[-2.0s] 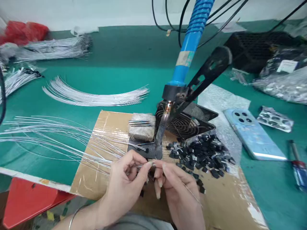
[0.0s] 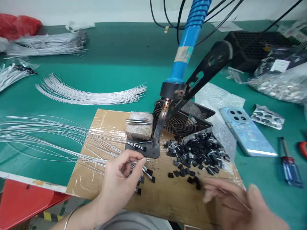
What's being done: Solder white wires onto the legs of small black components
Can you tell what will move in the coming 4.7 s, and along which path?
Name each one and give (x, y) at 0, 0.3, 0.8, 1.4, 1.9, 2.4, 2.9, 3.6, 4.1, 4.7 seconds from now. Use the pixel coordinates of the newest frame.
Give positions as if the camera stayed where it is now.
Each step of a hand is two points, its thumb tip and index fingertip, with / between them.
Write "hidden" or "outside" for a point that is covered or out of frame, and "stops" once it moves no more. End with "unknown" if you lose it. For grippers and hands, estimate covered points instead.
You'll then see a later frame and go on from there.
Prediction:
thin solder wire: (237, 199) (251, 229) (234, 215) (211, 195) (188, 189) (184, 189) (175, 175) (181, 182) (182, 178) (186, 179)
small bunch of white wires: (84, 156) (87, 156) (83, 155) (86, 154) (88, 152) (89, 151) (89, 149) (89, 142) (89, 139) (89, 137)
small black component: (198, 187) (198, 187) (186, 179) (169, 169) (156, 166) (155, 165) (155, 162) (155, 151) (154, 149) (154, 147)
left hand: (141, 159)/(142, 163) (142, 159)/(143, 163) (142, 160)/(142, 164) (142, 162)/(143, 166) (148, 167)/(149, 173) (150, 167)/(150, 172) (149, 160)/(149, 166) (148, 153)/(149, 158) (147, 149)/(149, 154) (148, 146)/(150, 151)
right hand: (235, 183)/(204, 184) (204, 192)/(206, 185) unknown

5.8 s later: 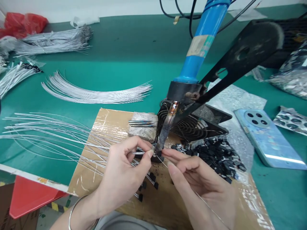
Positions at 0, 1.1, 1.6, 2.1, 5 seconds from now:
thin solder wire: (196, 194) (195, 194) (194, 194) (193, 194) (188, 197)
right hand: (168, 164)/(173, 177) (167, 165)/(171, 177) (167, 163)/(172, 177) (166, 163)/(170, 177) (163, 167)/(166, 173)

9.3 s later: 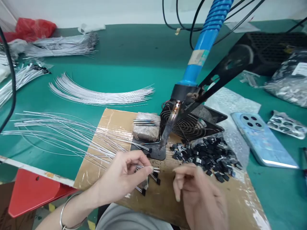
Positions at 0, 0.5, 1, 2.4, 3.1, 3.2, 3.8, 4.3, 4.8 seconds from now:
thin solder wire: (186, 199) (190, 193) (191, 191) (191, 193) (192, 193) (192, 191) (193, 192) (192, 189) (190, 192)
left hand: (153, 168)/(149, 175) (154, 166)/(150, 173) (153, 168)/(149, 178) (151, 161)/(150, 170) (150, 164)/(151, 174) stops
right hand: (194, 171)/(173, 171) (160, 172)/(155, 165) (161, 173)/(156, 172) (160, 170)/(156, 168) (161, 172)/(156, 172) (162, 172)/(157, 174) (162, 173)/(157, 175) (162, 173)/(158, 178) (161, 172)/(156, 173)

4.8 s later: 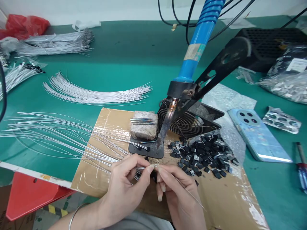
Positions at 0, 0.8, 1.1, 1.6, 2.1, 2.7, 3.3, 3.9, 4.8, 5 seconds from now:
thin solder wire: (188, 191) (239, 225) (238, 229) (236, 219) (207, 195) (203, 194) (184, 183) (186, 191) (192, 180) (192, 180)
small bunch of white wires: (89, 148) (90, 149) (89, 149) (90, 149) (92, 149) (94, 148) (94, 147) (94, 142) (95, 135) (95, 135)
small black component: hidden (195, 182) (200, 185) (194, 176) (161, 169) (160, 168) (160, 165) (159, 158) (160, 148) (160, 148)
left hand: (147, 166)/(149, 176) (148, 161)/(149, 164) (148, 162)/(150, 165) (148, 162)/(148, 166) (154, 170)/(152, 175) (154, 168)/(153, 173) (154, 164)/(152, 168) (153, 158)/(153, 162) (152, 147)/(155, 151) (152, 147)/(154, 151)
right hand: (159, 171)/(154, 172) (194, 186)/(199, 181) (197, 188)/(201, 182) (197, 181)/(196, 174) (165, 173)/(159, 166) (164, 168)/(158, 164) (191, 166)/(183, 150) (172, 169)/(174, 183) (173, 156)/(177, 170) (170, 157)/(174, 171)

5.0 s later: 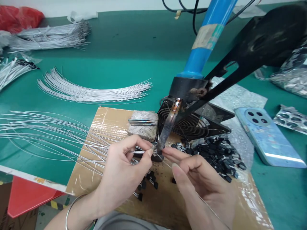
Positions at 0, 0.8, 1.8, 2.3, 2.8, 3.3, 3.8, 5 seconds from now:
thin solder wire: (196, 192) (194, 192) (193, 194) (192, 194) (192, 195) (190, 195) (188, 196) (188, 197)
right hand: (171, 164)/(175, 180) (173, 162)/(178, 178) (171, 163)/(175, 178) (170, 163)/(174, 177) (169, 163)/(173, 176) (167, 165)/(170, 176) (166, 166)/(170, 176) (167, 170)/(168, 172)

